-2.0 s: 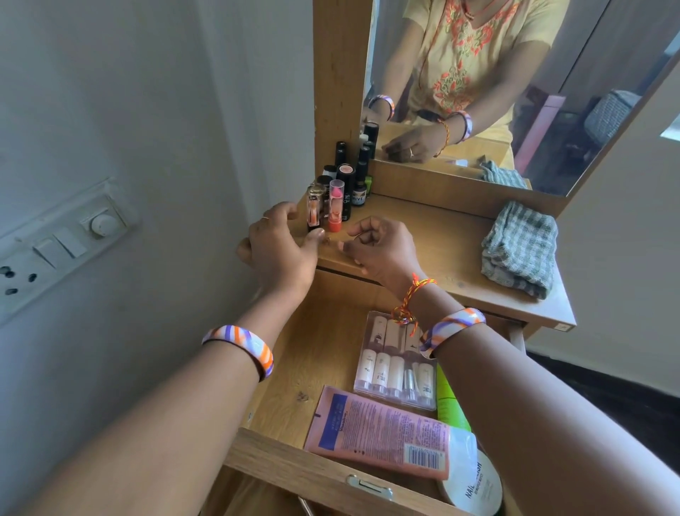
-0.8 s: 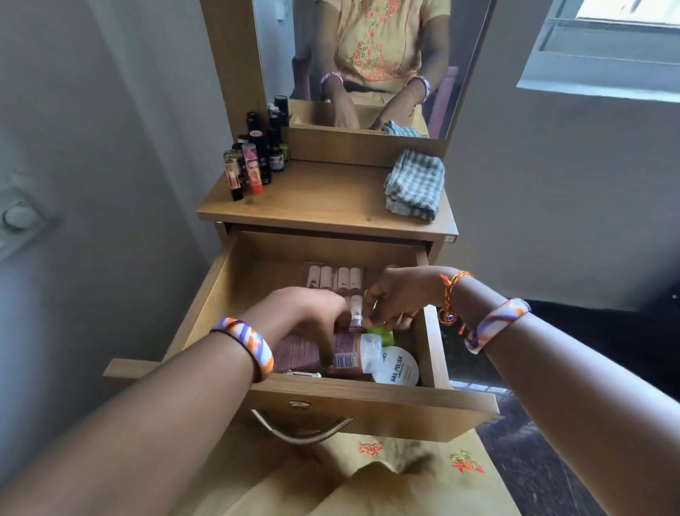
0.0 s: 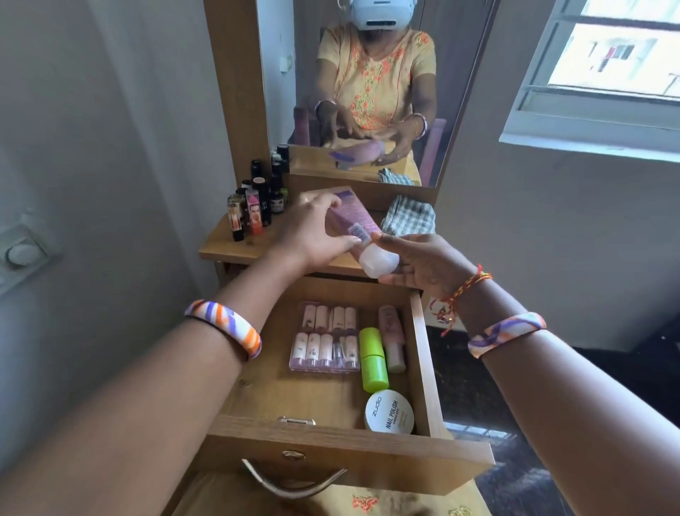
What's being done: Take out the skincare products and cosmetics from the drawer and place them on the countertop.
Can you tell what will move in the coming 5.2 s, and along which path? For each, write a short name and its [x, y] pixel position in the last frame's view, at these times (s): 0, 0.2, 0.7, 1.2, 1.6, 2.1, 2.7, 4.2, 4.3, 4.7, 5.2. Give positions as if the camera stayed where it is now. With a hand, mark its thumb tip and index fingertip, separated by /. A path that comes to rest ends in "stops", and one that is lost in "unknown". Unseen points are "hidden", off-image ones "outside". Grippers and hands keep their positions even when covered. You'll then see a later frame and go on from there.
pink squeeze tube with clear cap: [358, 229] [363, 222] [361, 236] [372, 236] stops
lime green bottle: [373, 360] [373, 360] [373, 360] [373, 360] [373, 360] [360, 347] [322, 234] [345, 192] stops
peach pink bottle with white cap: [392, 338] [392, 338] [392, 338] [392, 338] [392, 338] [392, 338] [392, 338] [392, 338] [392, 338] [390, 315] [365, 331]
left hand: [359, 239]/[341, 201] [378, 269]/[353, 228] [364, 263]/[346, 225] [368, 268]/[357, 238] [341, 344]/[350, 342] [358, 351]/[353, 351] [330, 247]/[315, 223] [353, 338]/[365, 336] [353, 339]/[362, 338] [353, 339]/[360, 327] [371, 355]/[373, 331]
right hand: [373, 236]/[370, 249] [359, 232]/[361, 246] [358, 252]/[372, 252] [373, 280]/[387, 273] [361, 354]/[367, 330] [361, 368]/[372, 343] [348, 283]/[351, 267] unknown

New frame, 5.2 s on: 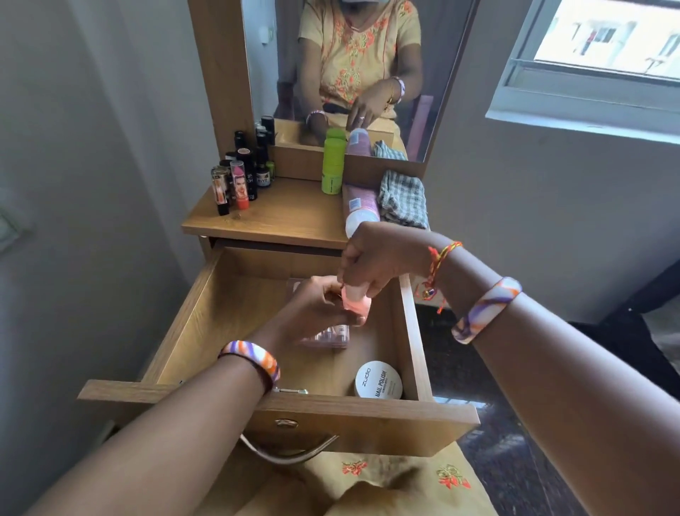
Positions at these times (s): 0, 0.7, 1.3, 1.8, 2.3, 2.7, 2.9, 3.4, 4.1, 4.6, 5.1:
peach pink bottle with white cap: [356, 298] [292, 156] [309, 149] stops
round white nail polish remover tub: [378, 381] [378, 381] [378, 381] [378, 381] [378, 381] [378, 381] [378, 381] [375, 376] [317, 205] [315, 196] [326, 190]
left hand: [361, 325]/[362, 302] [300, 179]/[287, 174] [303, 180]/[297, 177] [302, 176]/[301, 171] [290, 186]/[295, 179] [283, 219]/[294, 210] [308, 252]/[324, 245] [348, 386]/[356, 387] [307, 206]/[302, 194] [308, 200]/[295, 195] [317, 201]/[307, 184]
right hand: [353, 272]/[348, 279] [293, 207]/[295, 198] [310, 200]/[300, 183] [309, 198]/[303, 182] [308, 202]/[300, 187] [305, 233]/[292, 220] [317, 263]/[304, 256] [363, 374]/[369, 355] [319, 208]/[331, 207] [322, 258]/[319, 260] [340, 294]/[330, 296]

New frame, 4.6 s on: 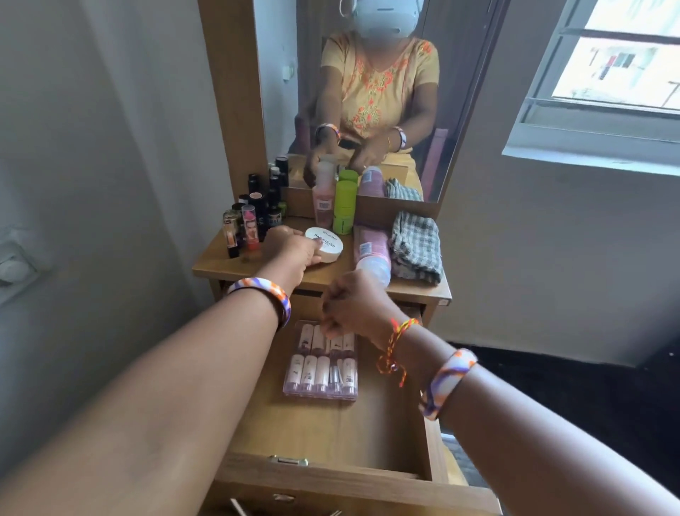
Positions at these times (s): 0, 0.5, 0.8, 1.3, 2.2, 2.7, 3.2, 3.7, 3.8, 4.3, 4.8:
round white nail polish remover tub: [324, 244] [337, 235] [337, 241] [337, 241] [337, 241] [337, 241] [337, 241] [337, 241] [337, 241] [337, 241] hidden
clear plastic case of lipsticks: [322, 362] [322, 362] [322, 362] [323, 360] [277, 325] [298, 268] [306, 249] [311, 241] [311, 240] [309, 241] [289, 276]
left hand: [319, 243]/[306, 239] [328, 243]/[318, 225] [309, 244]/[315, 231] [309, 355]/[294, 337] [259, 313]/[268, 298] [272, 265]/[273, 262] [274, 247]/[281, 231] [303, 268]/[309, 243] [301, 269]/[309, 246] [295, 271]/[301, 230] [305, 262]/[321, 244]
right hand: [330, 307]/[326, 312] [349, 343]/[339, 346] [359, 355]/[356, 354] [345, 363]/[353, 358] [315, 326]/[316, 331] [321, 280]/[323, 275] [317, 271]/[318, 274] [318, 260]/[315, 269] [317, 260]/[314, 271] [305, 276]/[305, 280] [313, 264]/[318, 271]

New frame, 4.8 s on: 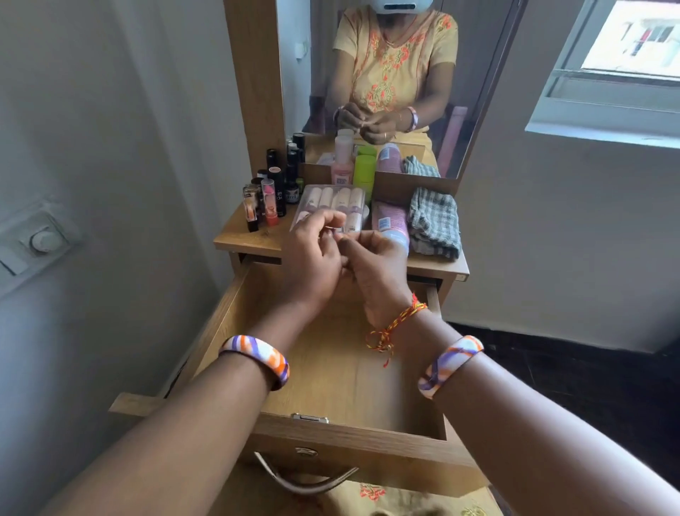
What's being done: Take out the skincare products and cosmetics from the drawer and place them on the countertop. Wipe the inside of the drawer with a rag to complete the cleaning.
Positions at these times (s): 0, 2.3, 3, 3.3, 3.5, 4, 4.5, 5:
grey and white checkered cloth: [435, 222] [427, 213] [404, 199] [393, 220] [385, 215] [380, 228] [346, 361] [371, 362]
left hand: [325, 234]/[341, 216] [447, 131]/[456, 144] [382, 161]/[383, 116] [370, 184]/[364, 141] [370, 204]/[368, 156] [343, 178]/[354, 169] [264, 288]/[273, 286] [248, 278]/[228, 296]
right hand: [332, 236]/[338, 241] [502, 183]/[451, 199] [467, 157]/[468, 149] [434, 204]/[439, 170] [439, 184]/[444, 172] [433, 181]/[417, 177] [385, 344]/[393, 327] [342, 345]/[367, 330]

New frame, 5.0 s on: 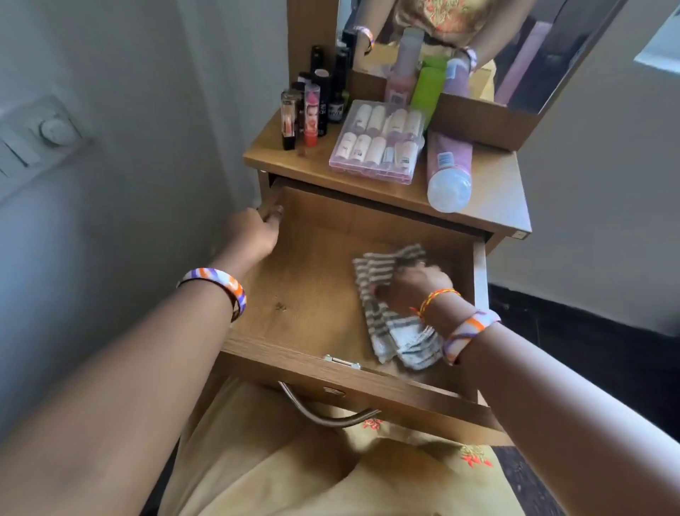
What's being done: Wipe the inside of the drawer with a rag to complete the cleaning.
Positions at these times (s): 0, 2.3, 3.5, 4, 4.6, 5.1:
grey and white checkered cloth: [395, 309] [397, 360] [320, 265] [406, 289] [324, 330] [394, 297]
left hand: [278, 205]/[254, 221] [264, 202]/[245, 221] [265, 208]/[252, 220] [267, 211]/[252, 218] stops
right hand: [370, 288]/[396, 276] [414, 311]/[403, 293] [292, 266]/[292, 233] [412, 285]/[399, 253] [328, 338]/[315, 318] [417, 282]/[414, 284]

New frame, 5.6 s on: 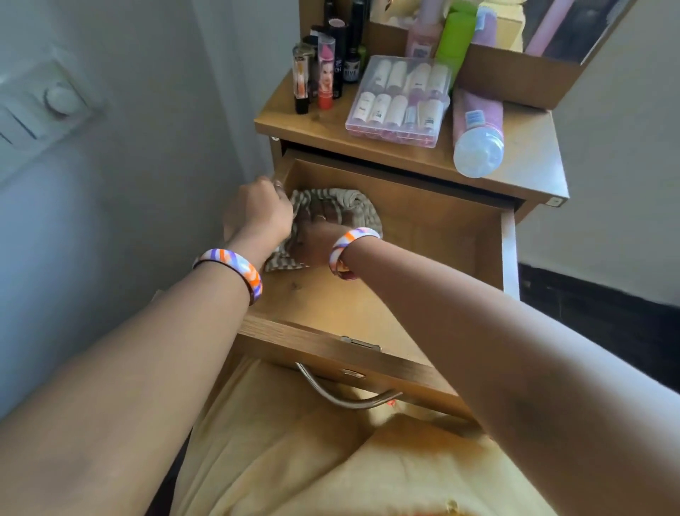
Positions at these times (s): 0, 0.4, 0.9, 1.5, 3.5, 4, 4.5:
grey and white checkered cloth: [324, 223] [306, 269] [315, 238] [326, 227] [357, 285] [406, 265] [434, 278]
right hand: [295, 240]/[299, 217] [309, 283]/[273, 273] [306, 257]/[282, 236] [313, 242]/[297, 211] [366, 284]/[338, 258] [366, 277]/[379, 235] [422, 281]/[417, 268]

